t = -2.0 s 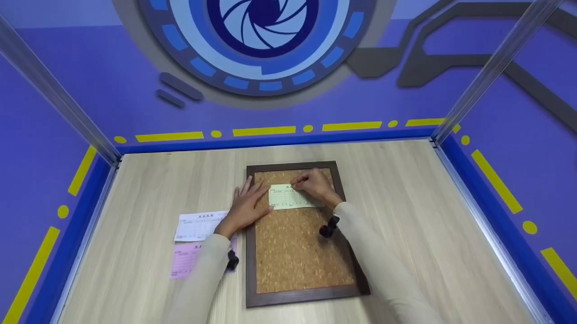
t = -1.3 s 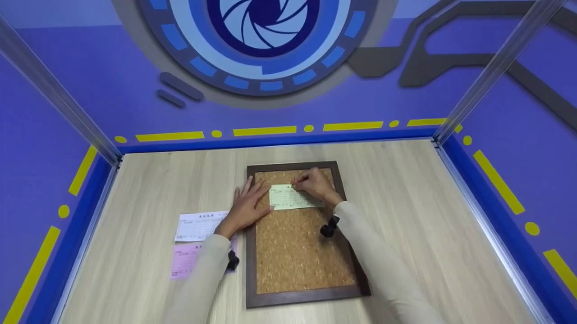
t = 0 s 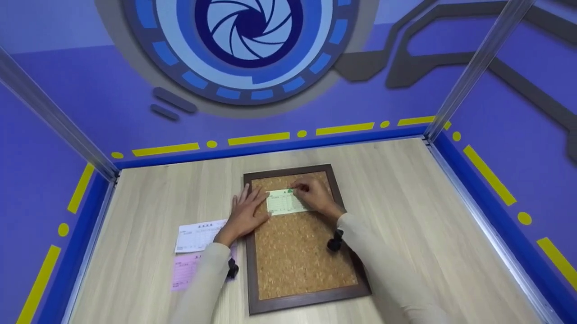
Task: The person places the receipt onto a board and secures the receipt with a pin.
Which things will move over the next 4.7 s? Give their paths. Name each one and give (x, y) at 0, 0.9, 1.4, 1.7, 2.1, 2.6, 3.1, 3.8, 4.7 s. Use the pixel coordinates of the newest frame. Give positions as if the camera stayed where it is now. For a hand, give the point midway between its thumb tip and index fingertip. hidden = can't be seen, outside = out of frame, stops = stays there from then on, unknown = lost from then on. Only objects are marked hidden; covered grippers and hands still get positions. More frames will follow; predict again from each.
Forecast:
left hand: (273, 206) (273, 205) (274, 206) (273, 206) (273, 206) (265, 204) (251, 203) (234, 210) (210, 221)
right hand: (297, 192) (332, 198) (340, 204) stops

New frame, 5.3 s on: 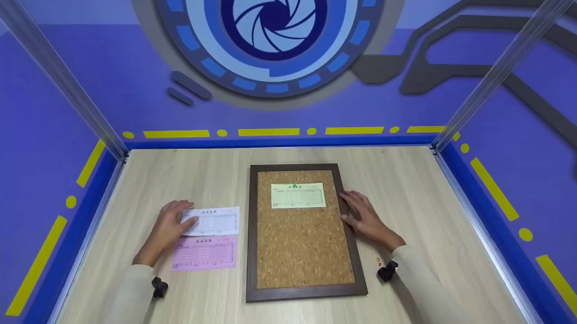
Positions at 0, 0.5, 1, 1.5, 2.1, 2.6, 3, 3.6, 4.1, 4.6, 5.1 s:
white paper receipt: (211, 221) (208, 221) (210, 221) (214, 218) (218, 215) (221, 209) (220, 206) (216, 204) (223, 201) (239, 204) (250, 208)
left hand: (198, 215) (188, 218) (189, 218) (188, 219) (186, 212) (186, 209) (188, 207) (191, 201) (193, 197) (209, 199) (221, 200)
right hand: (343, 208) (343, 207) (344, 208) (344, 208) (343, 207) (343, 208) (344, 207) (344, 207) (332, 202) (308, 208) (295, 208)

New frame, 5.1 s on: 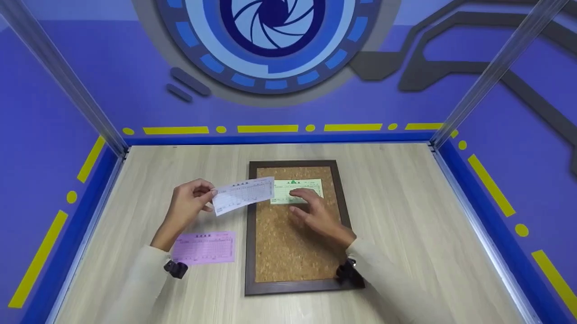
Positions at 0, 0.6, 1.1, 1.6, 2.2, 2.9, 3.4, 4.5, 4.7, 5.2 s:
white paper receipt: (244, 194) (257, 197) (263, 199) (270, 201) (284, 202) (296, 212) (297, 213) stops
left hand: (220, 195) (233, 197) (238, 198) (245, 198) (259, 197) (272, 204) (274, 205) (275, 210) stops
right hand: (293, 204) (292, 204) (296, 209) (301, 211) (315, 214) (325, 226) (326, 228) (330, 231) stops

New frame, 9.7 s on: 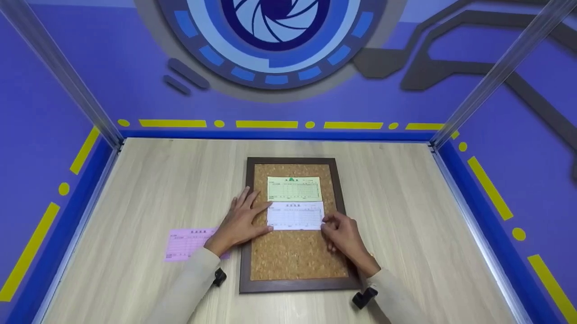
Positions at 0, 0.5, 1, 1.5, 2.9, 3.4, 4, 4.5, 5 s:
orange-red pushpin: hidden hidden hidden hidden (373, 260) (374, 256) (362, 236) (350, 224) (340, 217)
right hand: (325, 227) (340, 224) (359, 229) (371, 237) (375, 263) (375, 258) (365, 239) (352, 229) (343, 220)

